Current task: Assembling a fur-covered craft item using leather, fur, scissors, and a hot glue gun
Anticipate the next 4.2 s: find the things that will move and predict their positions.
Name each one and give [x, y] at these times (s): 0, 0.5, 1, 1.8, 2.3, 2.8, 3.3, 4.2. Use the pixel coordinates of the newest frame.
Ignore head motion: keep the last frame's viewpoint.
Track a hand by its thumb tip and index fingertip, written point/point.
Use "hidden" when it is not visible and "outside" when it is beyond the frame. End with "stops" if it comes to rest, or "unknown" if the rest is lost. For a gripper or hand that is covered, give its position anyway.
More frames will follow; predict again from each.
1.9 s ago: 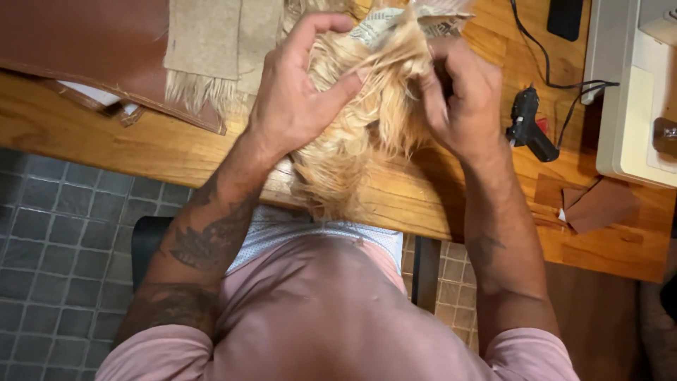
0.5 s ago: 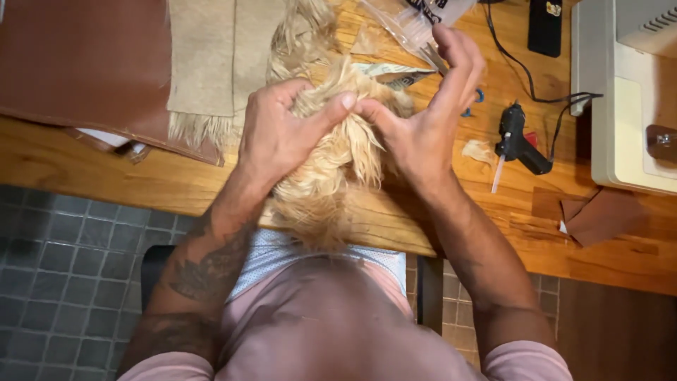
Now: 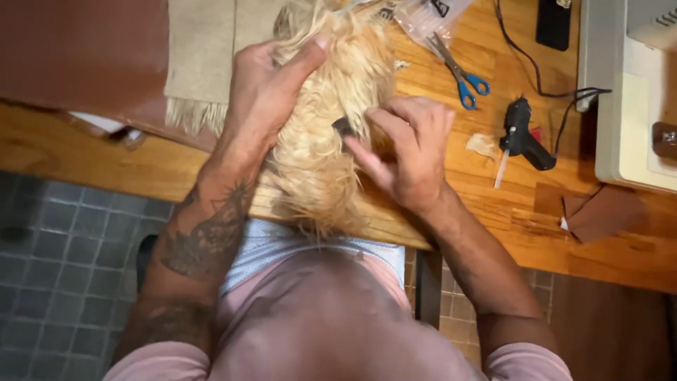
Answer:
fur-covered papier-mache mask: [330, 116] [331, 127] [330, 127] [332, 129] [343, 143] [344, 149] [341, 126] [340, 132]
left hand: [328, 40]/[327, 44] [335, 39]/[334, 51] [332, 36]/[332, 59] [319, 63]/[301, 107] [351, 113]/[344, 119] [386, 130]/[359, 106] [315, 78]/[323, 77] [312, 75]/[321, 62]
right hand: [345, 137]/[373, 112] [386, 110]/[382, 108] [370, 124]/[365, 119] [351, 142]/[360, 99] [391, 76]/[401, 22] [376, 140]/[350, 49] [427, 121]/[455, 59] [379, 117]/[380, 113]

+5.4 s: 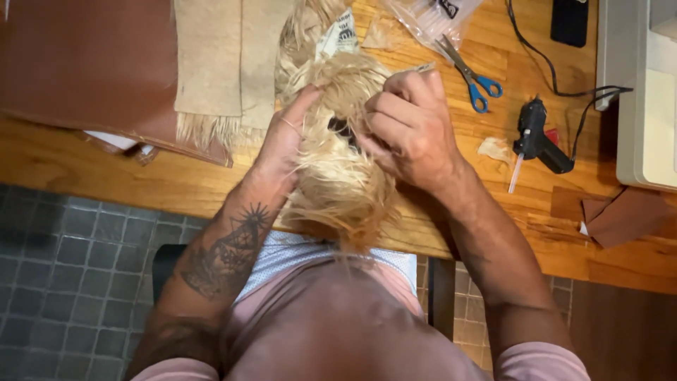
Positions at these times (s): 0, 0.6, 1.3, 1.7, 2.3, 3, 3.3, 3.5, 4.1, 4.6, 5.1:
fur-covered papier-mache mask: [341, 138] [343, 142] [355, 118] [374, 101] [377, 115] [362, 119] [367, 123] [369, 116] [379, 135] [385, 145] [384, 145]
left hand: [325, 89]/[333, 85] [328, 87]/[341, 90] [386, 146]/[352, 101] [398, 160]/[377, 136] [409, 154]/[380, 138] [397, 161]/[377, 165] [399, 163]/[371, 173] [396, 159]/[370, 168] [399, 152]/[413, 131] [415, 150]/[419, 132] [415, 148]/[410, 130]
right hand: [351, 125]/[375, 127] [344, 131]/[355, 122] [412, 151]/[404, 123] [359, 129]/[392, 81] [471, 119]/[469, 101] [420, 163]/[428, 118] [413, 158]/[442, 89] [410, 154]/[443, 93] [419, 157]/[420, 155] [419, 194]/[461, 129] [502, 85]/[508, 62]

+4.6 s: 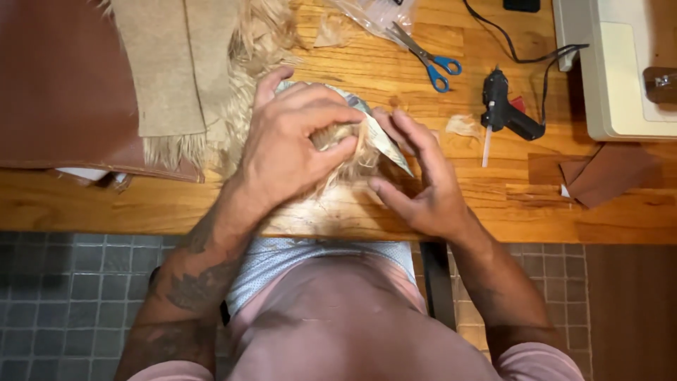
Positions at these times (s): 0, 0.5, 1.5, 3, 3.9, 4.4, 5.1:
fur-covered papier-mache mask: [341, 140] [340, 139] [341, 142] [336, 155] [337, 161] [336, 146] [318, 135]
blue-handled scissors: [428, 59] [428, 59] [434, 75] [396, 153] [384, 155] [420, 119] [429, 137]
left hand: [361, 139]/[360, 121] [361, 137]/[353, 121] [338, 134]/[350, 130] [360, 114]/[362, 107] [361, 97]/[359, 89] [289, 40]/[296, 37] [345, 82]/[342, 71]
right hand: [371, 182]/[397, 113] [441, 63]/[445, 39] [469, 95]/[439, 74] [429, 174]/[407, 130] [407, 192]/[400, 125] [443, 138]/[435, 130] [357, 75]/[356, 60]

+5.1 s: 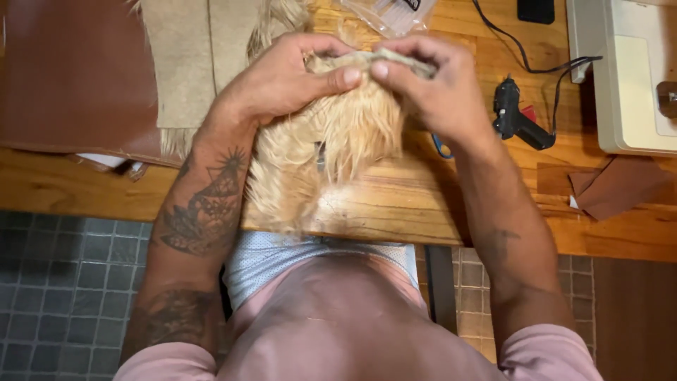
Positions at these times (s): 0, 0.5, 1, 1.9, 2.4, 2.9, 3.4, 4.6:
fur-covered papier-mache mask: [333, 129] [334, 128] [338, 128] [344, 139] stops
black hot glue gun: [513, 114] [513, 114] [513, 114] [510, 108] [558, 82] [423, 108] [415, 103] [442, 92]
left hand: [363, 77]/[360, 68] [330, 73]/[317, 24] [310, 83]/[316, 79] [330, 128]/[336, 106] [349, 116]/[346, 98] [363, 117]/[358, 102] [361, 118]/[356, 109] [353, 119]/[349, 96]
right hand: [375, 72]/[375, 57] [361, 84]/[385, 56] [378, 110]/[378, 113] [497, 170]/[530, 103] [543, 99]/[535, 79] [419, 129]/[428, 126] [410, 127]/[416, 120] [438, 116]/[455, 136]

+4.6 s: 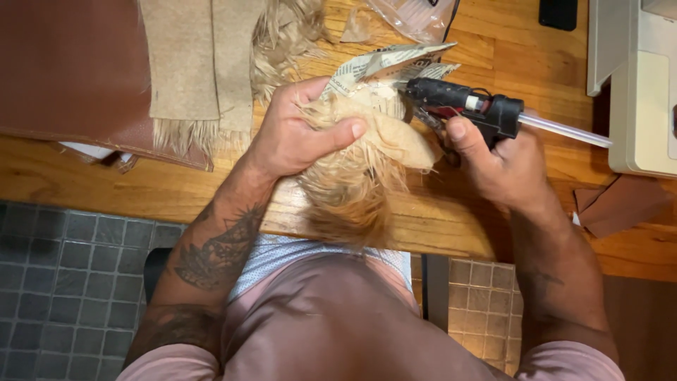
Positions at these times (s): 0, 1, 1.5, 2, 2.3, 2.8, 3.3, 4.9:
black hot glue gun: [465, 107] [458, 119] [438, 121] [445, 132] [464, 134] [461, 138] [462, 144] [492, 89]
left hand: [368, 129]/[364, 103] [348, 117]/[349, 98] [352, 122]/[353, 103] [341, 120]/[344, 97] [331, 116]/[341, 87] [323, 124]/[337, 85] [312, 123]/[325, 94] [312, 107]/[334, 75]
right hand: [455, 128]/[470, 150] [446, 135]/[456, 143] [422, 139]/[439, 140] [431, 147]/[439, 132] [447, 151]/[451, 135] [441, 154]/[449, 143] [444, 158]/[461, 158] [473, 119]/[437, 99]

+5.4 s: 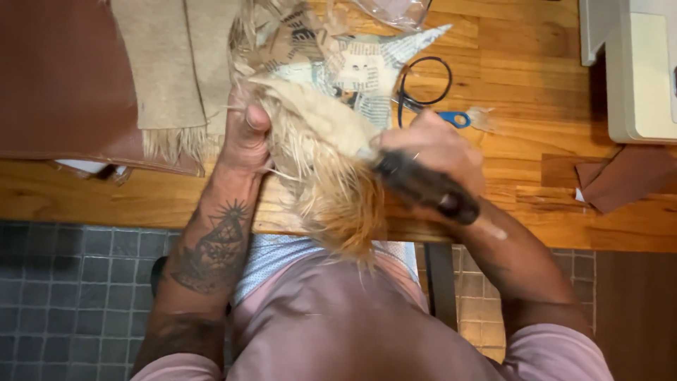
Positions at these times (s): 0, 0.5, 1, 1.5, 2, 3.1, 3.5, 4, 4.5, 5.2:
fur-covered papier-mache mask: [333, 127] [333, 131] [329, 134] [329, 134] [328, 134] [316, 126] [322, 129] [315, 124] [313, 122] [315, 138]
black hot glue gun: [425, 184] [407, 117] [410, 108] [419, 104] [440, 108] [428, 146] [430, 136] [419, 136] [432, 96] [399, 101]
left hand: [259, 119]/[289, 75] [289, 125]/[294, 71] [287, 124]/[290, 71] [285, 128]/[288, 71] [282, 130]/[274, 70] [250, 108]/[266, 63] [248, 109]/[267, 58] [260, 108]/[269, 51] [261, 115]/[277, 63] [273, 125]/[290, 86]
right hand: [383, 166]/[384, 170] [405, 149]/[395, 118] [398, 123]/[398, 123] [410, 119]/[404, 114] [424, 123]/[428, 124] [410, 166]/[428, 152] [407, 156]/[416, 140] [400, 147]/[421, 151] [421, 110]/[438, 104] [380, 119]/[410, 125]

